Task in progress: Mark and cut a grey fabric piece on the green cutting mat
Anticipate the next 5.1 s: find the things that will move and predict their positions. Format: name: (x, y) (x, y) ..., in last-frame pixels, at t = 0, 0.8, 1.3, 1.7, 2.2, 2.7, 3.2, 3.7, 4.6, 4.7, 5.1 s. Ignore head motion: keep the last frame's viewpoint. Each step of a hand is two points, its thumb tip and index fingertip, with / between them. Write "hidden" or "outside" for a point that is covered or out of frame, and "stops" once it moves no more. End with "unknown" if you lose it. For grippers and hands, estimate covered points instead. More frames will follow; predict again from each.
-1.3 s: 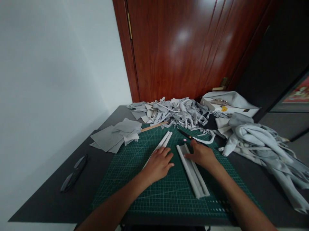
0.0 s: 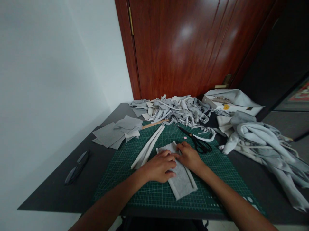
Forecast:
tapered grey fabric piece: (179, 173) (168, 168) (164, 171) (166, 164) (165, 162) (169, 161) (166, 168) (165, 174) (165, 171) (164, 172) (162, 177)
wooden ruler: (153, 125) (153, 125) (153, 125) (153, 125) (153, 125) (153, 125) (153, 130) (161, 135) (184, 159) (180, 160) (176, 168)
left hand: (174, 176)/(173, 172) (156, 172)/(155, 163) (151, 166)/(152, 160) (152, 160)/(154, 150) (157, 145)/(154, 140) (143, 130)/(140, 130) (144, 137)/(143, 134) (147, 139)/(146, 139) (167, 163)/(164, 160) (163, 169)/(159, 161) (154, 177)/(151, 172)
right hand: (174, 154)/(177, 152) (181, 145)/(179, 143) (167, 165)/(168, 163) (182, 162)/(180, 157) (171, 155)/(176, 156) (171, 155)/(174, 154) (165, 171)/(162, 164) (165, 177)/(157, 168) (167, 163)/(169, 154) (168, 164)/(171, 158) (168, 173)/(166, 170)

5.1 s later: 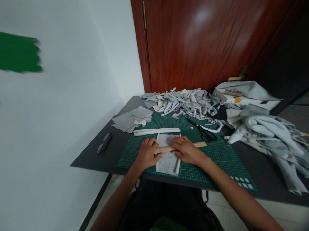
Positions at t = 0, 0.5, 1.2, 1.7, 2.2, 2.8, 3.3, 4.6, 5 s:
tapered grey fabric piece: (168, 155) (169, 156) (168, 157) (165, 157) (164, 158) (162, 157) (163, 154) (162, 158) (163, 159)
wooden ruler: (181, 148) (191, 154) (187, 159) (187, 159) (178, 160) (182, 168) (184, 168) (174, 162) (176, 167)
left hand: (162, 154)/(159, 150) (157, 159)/(155, 155) (159, 159)/(161, 157) (158, 159)/(160, 158) (150, 162)/(152, 157) (145, 162)/(148, 157) (166, 173)/(168, 168) (149, 163)/(150, 157) (145, 164)/(148, 158)
right hand: (173, 152)/(172, 150) (183, 155)/(181, 154) (179, 161)/(177, 157) (170, 163)/(168, 154) (185, 158)/(181, 153) (172, 166)/(171, 163) (175, 168)/(167, 167) (175, 168)/(173, 164) (181, 170)/(180, 168)

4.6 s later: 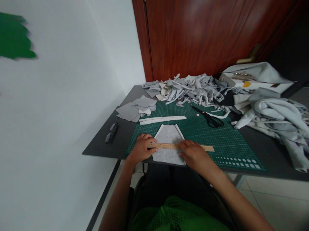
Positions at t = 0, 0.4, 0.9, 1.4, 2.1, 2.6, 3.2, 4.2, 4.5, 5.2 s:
tapered grey fabric piece: (169, 144) (170, 145) (178, 147) (178, 147) (178, 147) (178, 147) (178, 147) (179, 147) (175, 140) (175, 140)
wooden ruler: (182, 147) (184, 151) (186, 144) (188, 138) (197, 144) (198, 144) (193, 148) (198, 150) (193, 139) (191, 143)
left hand: (157, 149)/(158, 144) (153, 150)/(155, 144) (154, 151)/(156, 141) (161, 151)/(162, 142) (159, 151)/(162, 144) (159, 150)/(161, 143) (158, 149)/(161, 143) (174, 155)/(178, 149) (164, 142)/(167, 136) (166, 149)/(165, 145)
right hand: (182, 152)/(180, 149) (188, 154)/(187, 153) (193, 148)/(195, 152) (181, 138)/(185, 139) (212, 138)/(211, 138) (215, 135)/(222, 136) (208, 145)/(211, 147) (194, 150)/(189, 149) (198, 143)/(187, 138) (187, 145)/(183, 141)

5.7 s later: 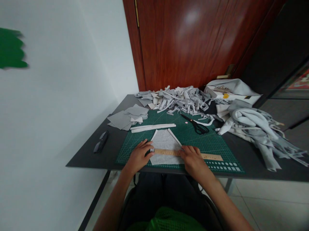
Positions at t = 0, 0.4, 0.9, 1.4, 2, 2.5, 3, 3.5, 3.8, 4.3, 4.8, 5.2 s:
wooden ruler: (187, 155) (186, 156) (186, 158) (185, 159) (184, 160) (185, 161) (185, 161) (182, 155) (181, 154) (180, 156) stops
left hand: (152, 153)/(154, 150) (150, 156)/(155, 153) (152, 160)/(155, 155) (149, 158)/(150, 159) (149, 162)/(153, 159) (151, 161)/(149, 163) (154, 158)/(157, 154) (153, 155)/(156, 150) (149, 155)/(152, 151) (149, 160)/(150, 155) (148, 160)/(149, 156) (149, 161)/(148, 157)
right hand: (187, 158)/(178, 154) (184, 161)/(171, 155) (183, 161)/(177, 154) (185, 160)/(178, 156) (183, 160)/(179, 158) (185, 161)/(181, 160) (183, 162)/(179, 163) (184, 156)/(178, 151) (187, 156)/(180, 152) (187, 157)/(180, 153) (184, 157)/(179, 156) (184, 157)/(180, 156)

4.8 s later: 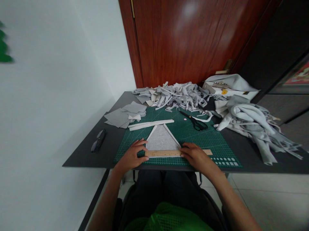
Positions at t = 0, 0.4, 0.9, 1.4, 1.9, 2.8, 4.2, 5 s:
left hand: (147, 158)/(147, 153) (148, 158)/(147, 154) (168, 159)/(170, 151) (171, 159)/(175, 152) (172, 157)/(174, 155) (169, 158)/(173, 156) (167, 154)/(170, 153) (167, 154)/(171, 152)
right hand: (183, 154)/(178, 152) (183, 154)/(178, 152) (184, 154)/(179, 152) (189, 155)/(181, 151) (188, 155)/(181, 152) (185, 119)/(183, 118) (180, 145)/(177, 148) (182, 145)/(179, 147)

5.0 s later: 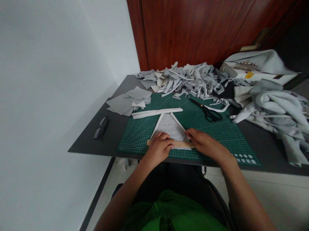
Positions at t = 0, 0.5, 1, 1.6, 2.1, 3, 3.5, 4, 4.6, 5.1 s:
wooden ruler: (183, 145) (183, 145) (188, 149) (186, 147) (186, 147) (190, 143) (189, 142) (186, 143) stops
bundle of light grey garments: (278, 112) (278, 112) (278, 112) (278, 112) (278, 112) (278, 112) (278, 112) (278, 112) (283, 112) (287, 112)
left hand: (173, 146)/(177, 144) (174, 147)/(178, 144) (177, 149)/(180, 146) (174, 147)/(176, 142) (175, 146)/(177, 143) (170, 140)/(168, 139) (160, 136)/(161, 131) (159, 135)/(161, 131) stops
right hand: (190, 137)/(186, 139) (183, 138)/(180, 140) (187, 138)/(183, 140) (186, 136)/(182, 138) (182, 137)/(181, 140) (182, 141)/(182, 146) (181, 143)/(180, 142) (187, 147)/(181, 144) unknown

